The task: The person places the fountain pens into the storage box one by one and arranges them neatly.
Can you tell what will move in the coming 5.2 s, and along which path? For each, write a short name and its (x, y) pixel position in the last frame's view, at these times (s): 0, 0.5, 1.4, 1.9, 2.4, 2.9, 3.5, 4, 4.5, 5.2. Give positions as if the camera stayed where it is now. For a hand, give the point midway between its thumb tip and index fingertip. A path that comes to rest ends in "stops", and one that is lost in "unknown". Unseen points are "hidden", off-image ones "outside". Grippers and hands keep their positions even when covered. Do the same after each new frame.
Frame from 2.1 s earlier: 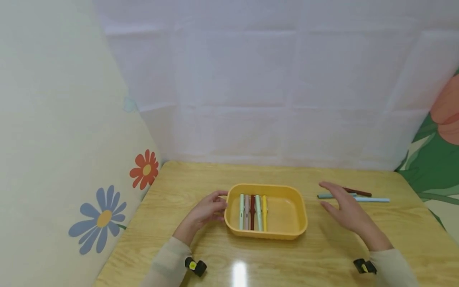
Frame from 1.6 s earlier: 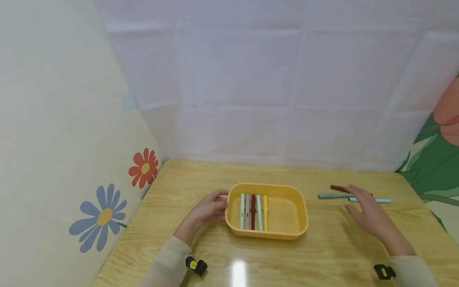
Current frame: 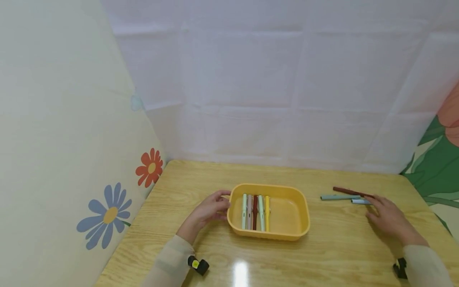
light blue fountain pen: (370, 202) (371, 203) (365, 211) (355, 214) (336, 212) (320, 210) (299, 209) (288, 208) (280, 209) (276, 212)
right hand: (349, 204) (352, 204) (347, 208) (331, 206) (315, 201) (301, 198) (281, 195) (270, 197) (263, 199) (258, 205)

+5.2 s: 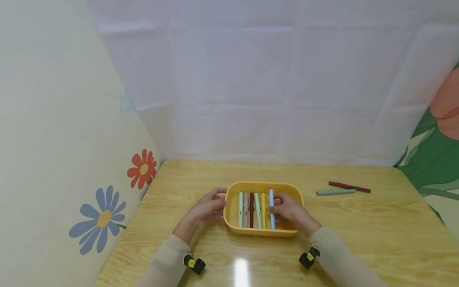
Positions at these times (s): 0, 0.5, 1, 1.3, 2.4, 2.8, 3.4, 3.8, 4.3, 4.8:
right hand: (255, 202) (255, 204) (255, 203) (255, 203) (291, 181) (305, 186) (311, 193) (311, 194) stops

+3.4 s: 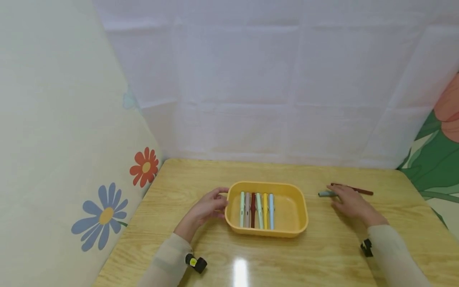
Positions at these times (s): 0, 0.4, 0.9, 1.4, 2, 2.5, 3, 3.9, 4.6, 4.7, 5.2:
gray-teal fountain pen: (335, 194) (336, 194) (337, 201) (334, 200) (330, 203) (321, 204) (311, 203) (297, 203) (286, 204) (285, 205) (279, 207)
right hand: (312, 194) (312, 195) (315, 199) (312, 199) (307, 194) (299, 194) (291, 193) (278, 193) (269, 196) (268, 196) (262, 199)

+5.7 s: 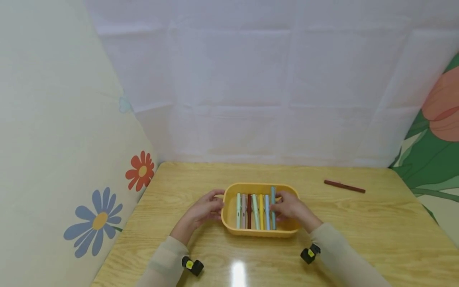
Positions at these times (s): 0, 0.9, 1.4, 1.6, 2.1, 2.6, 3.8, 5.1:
right hand: (257, 200) (255, 205) (256, 205) (256, 206) (257, 200) (269, 192) (311, 182) (324, 184)

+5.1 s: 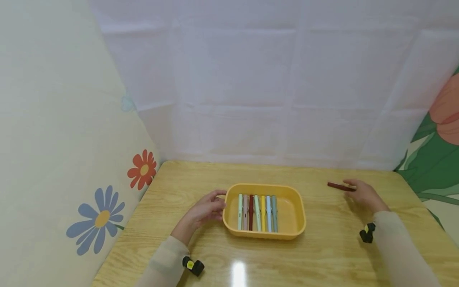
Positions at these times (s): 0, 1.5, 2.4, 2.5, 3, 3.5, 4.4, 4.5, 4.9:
dark red fountain pen: (349, 189) (340, 196) (328, 195) (326, 196) (314, 192) (305, 196) (291, 204) (290, 205) (288, 206)
right hand: (327, 186) (321, 194) (306, 192) (304, 193) (297, 190) (287, 192) (273, 201) (273, 202) (271, 205)

